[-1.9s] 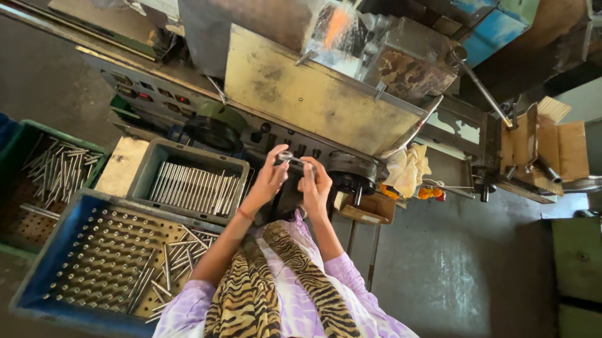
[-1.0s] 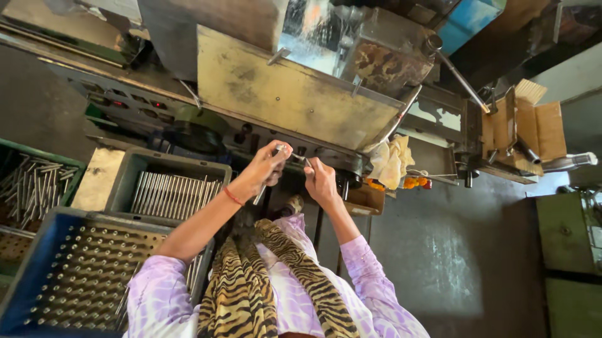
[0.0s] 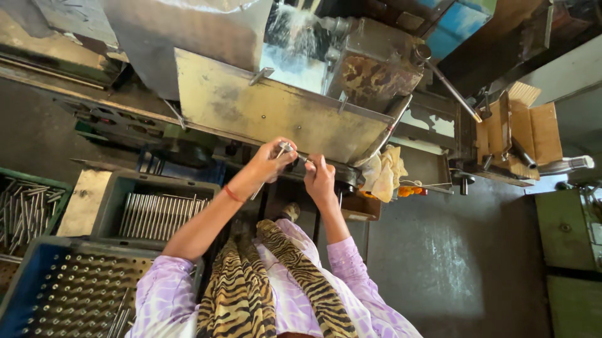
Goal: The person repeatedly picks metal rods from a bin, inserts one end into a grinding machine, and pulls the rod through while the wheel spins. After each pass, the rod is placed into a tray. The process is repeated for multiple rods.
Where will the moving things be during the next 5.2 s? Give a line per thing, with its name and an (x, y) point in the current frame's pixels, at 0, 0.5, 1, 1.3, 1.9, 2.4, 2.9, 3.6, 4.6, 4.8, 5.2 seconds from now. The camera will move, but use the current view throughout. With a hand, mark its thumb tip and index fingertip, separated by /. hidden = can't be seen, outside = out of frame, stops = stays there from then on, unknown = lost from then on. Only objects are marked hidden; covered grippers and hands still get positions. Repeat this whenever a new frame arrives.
steel rod: (268, 173) (272, 148) (284, 148) (293, 141) (327, 117) (351, 87) (301, 36) (293, 17) (299, 11) stops
steel rod: hidden hidden (301, 11) (301, 11) (301, 11) (301, 11) (301, 11) (288, 22) (292, 20) outside (258, 77)
metal driving dog clamp: (290, 150) (282, 118) (301, 123) (309, 117) (332, 118) (368, 66) (289, 16) (275, 8) (279, 4) stops
metal driving dog clamp: hidden hidden (279, 4) (279, 4) (279, 4) (279, 4) (279, 4) (268, 14) (271, 5) outside (259, 75)
long steel tailstock lever: (454, 91) (454, 91) (454, 91) (454, 91) (454, 91) (454, 91) (441, 97) (444, 92) (455, 89) stops
left hand: (298, 153)/(296, 147) (291, 127)/(292, 128) (307, 131)/(307, 135) (319, 128)/(314, 128) (343, 132)/(333, 125) (368, 87)/(366, 86) (294, 15)/(285, 11) (287, 15)/(270, 12) outside/(266, 2) outside (267, 88)/(262, 102)
right hand: (310, 163)/(309, 158) (330, 147)/(327, 146) (323, 145)/(322, 138) (326, 139)/(329, 135) (345, 143)/(346, 141) (376, 107)/(379, 106) (465, 112)/(461, 129) (472, 110)/(467, 125) (478, 148)/(465, 152) (403, 202)/(398, 209) (397, 193)/(384, 191)

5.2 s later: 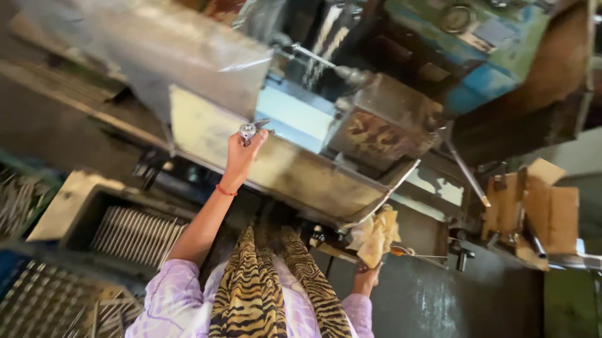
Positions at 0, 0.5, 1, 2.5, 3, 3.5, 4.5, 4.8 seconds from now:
steel rod: (247, 132) (173, 197) (118, 245) hidden hidden hidden hidden hidden
steel rod: hidden hidden hidden hidden (125, 276) (185, 257) (209, 240) (226, 248)
metal driving dog clamp: (250, 130) (179, 196) (130, 236) (186, 260) (148, 274) (155, 258) (193, 262) (214, 270)
left hand: (265, 131)/(258, 144) (204, 176)/(197, 193) (160, 202)/(156, 221) (113, 304)/(97, 296) (116, 285)/(120, 278) (189, 240)/(188, 220) (230, 243)/(224, 237) (247, 253)/(240, 245)
right hand: (389, 252)/(376, 246) (231, 188)/(224, 198) (189, 191)/(178, 200) (237, 236)/(237, 231) (202, 244)/(203, 237) (211, 234)/(210, 226) (241, 247)/(247, 238) (260, 256)/(264, 244)

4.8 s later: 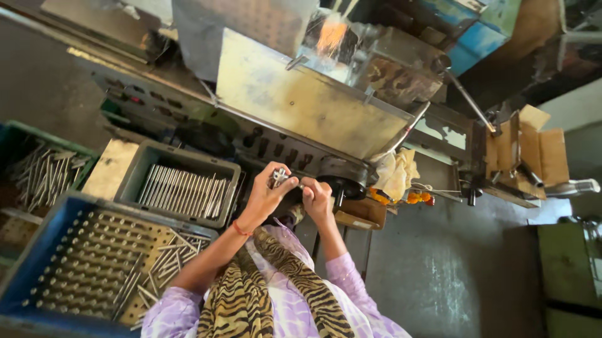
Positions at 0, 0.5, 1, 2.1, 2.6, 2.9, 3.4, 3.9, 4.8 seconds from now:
steel rod: (277, 178) (269, 198) (292, 187) (203, 204) (271, 131) (329, 74) (322, 62) stops
metal driving dog clamp: (282, 177) (289, 175) (300, 187) (205, 176) (290, 101) (337, 46) (320, 32) (317, 34) (315, 35)
long steel tailstock lever: (471, 101) (471, 101) (471, 101) (471, 101) (471, 101) (463, 101) (459, 111) stops
left hand: (295, 181)/(288, 175) (296, 180)/(295, 178) (309, 193)/(305, 190) (212, 175)/(210, 174) (298, 108)/(297, 108) (342, 43)/(335, 46) (331, 25)/(324, 25) (328, 29)/(325, 26) (325, 29)/(324, 30)
right hand: (305, 187)/(303, 182) (299, 197)/(299, 200) (315, 213)/(321, 216) (320, 190)/(322, 198) (401, 134)/(399, 137) (481, 110)/(484, 119) (482, 125)/(477, 138) stops

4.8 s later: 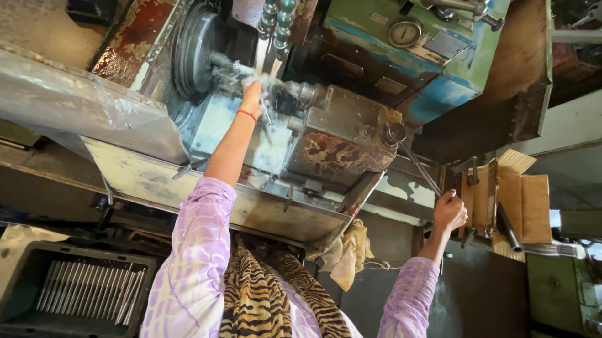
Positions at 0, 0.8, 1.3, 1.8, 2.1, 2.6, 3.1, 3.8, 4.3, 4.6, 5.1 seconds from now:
steel rod: hidden (265, 88) (268, 83) (252, 81) (252, 78) (255, 76) (198, 178) (146, 250) (120, 279) (126, 282) (119, 301)
steel rod: (262, 106) (266, 86) (276, 82) (258, 78) (259, 76) (266, 75) (266, 75) hidden hidden hidden hidden
metal driving dog clamp: hidden (254, 76) (252, 65) (229, 71) (230, 71) (236, 45) (202, 175) (126, 248) (108, 281) (104, 285) (90, 313)
metal driving dog clamp: (250, 83) (251, 68) (259, 66) (237, 67) (237, 66) (233, 69) (228, 71) hidden hidden hidden hidden
small metal gauge block: hidden hidden hidden hidden hidden hidden hidden hidden (148, 270) (144, 277) (151, 283)
left hand: (264, 73)/(263, 73) (273, 65)/(265, 62) (277, 69)/(264, 60) (258, 67)/(239, 59) (258, 66)/(238, 57) (258, 50)/(252, 56) (217, 177)/(206, 187) (120, 234)/(116, 222) (114, 280)/(117, 272) (96, 262)/(99, 252) (99, 297)/(106, 282)
right hand: (454, 186)/(448, 199) (455, 185)/(450, 198) (457, 185)/(451, 198) (454, 185)/(449, 196) (446, 190)/(442, 200) (373, 268)/(370, 272) (383, 240)/(384, 238) (233, 208)/(231, 204) (141, 269)/(151, 278) (147, 271)/(150, 279) (147, 277)/(157, 286)

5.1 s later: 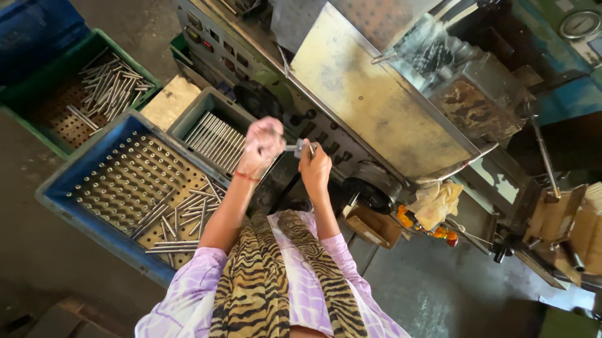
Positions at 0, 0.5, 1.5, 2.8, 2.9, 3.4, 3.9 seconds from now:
steel rod: (284, 147) (285, 143) (297, 133) (253, 137) (244, 134) (262, 158) hidden
metal driving dog clamp: (262, 146) (262, 136) (273, 127) (258, 136) (249, 134) (299, 106) (323, 153)
small metal gauge block: (302, 148) (311, 153) (374, 162) hidden hidden hidden hidden
left hand: (275, 137)/(281, 130) (265, 111)/(266, 109) (270, 100)/(267, 100) (265, 124)/(255, 140) (262, 121)/(255, 138) (276, 151)/(270, 154) (221, 172)/(215, 172)
right hand: (304, 141)/(303, 154) (323, 149)/(314, 159) (376, 150)/(360, 159) (289, 134)/(278, 133) (277, 131)/(268, 131) (316, 122)/(316, 119) (337, 163)/(337, 160)

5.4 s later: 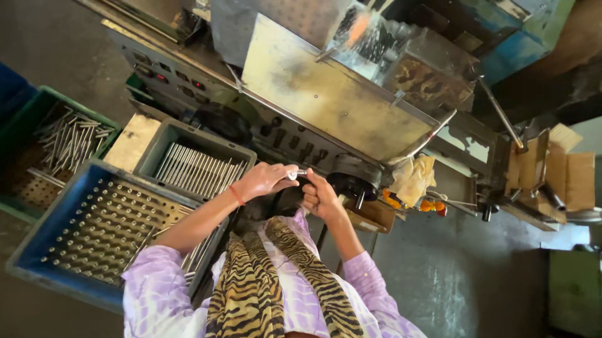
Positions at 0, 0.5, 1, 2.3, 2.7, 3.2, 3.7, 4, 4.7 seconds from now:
steel rod: hidden hidden hidden hidden (368, 14) (368, 14) (368, 14) (355, 19) (358, 15)
steel rod: (290, 176) (303, 146) (305, 158) (316, 141) (365, 114) (380, 84) (350, 49) (348, 47) (357, 24)
metal driving dog clamp: (295, 174) (310, 144) (320, 136) (340, 124) (369, 116) (402, 59) (345, 28) (336, 22) (340, 13)
long steel tailstock lever: (501, 114) (501, 114) (501, 114) (501, 114) (501, 114) (501, 114) (479, 130) stops
left hand: (296, 184)/(296, 167) (316, 148)/(315, 142) (327, 139)/(328, 136) (350, 129)/(347, 127) (381, 121)/(376, 112) (412, 61)/(406, 64) (360, 17)/(352, 12) (352, 22)/(344, 20) (355, 12)/(340, 7)
right hand: (310, 167)/(304, 174) (342, 153)/(332, 166) (351, 148)/(343, 155) (350, 138)/(355, 135) (382, 134)/(381, 131) (460, 107)/(455, 104) (502, 141)/(495, 161) (508, 140)/(501, 157) (503, 143)/(497, 156)

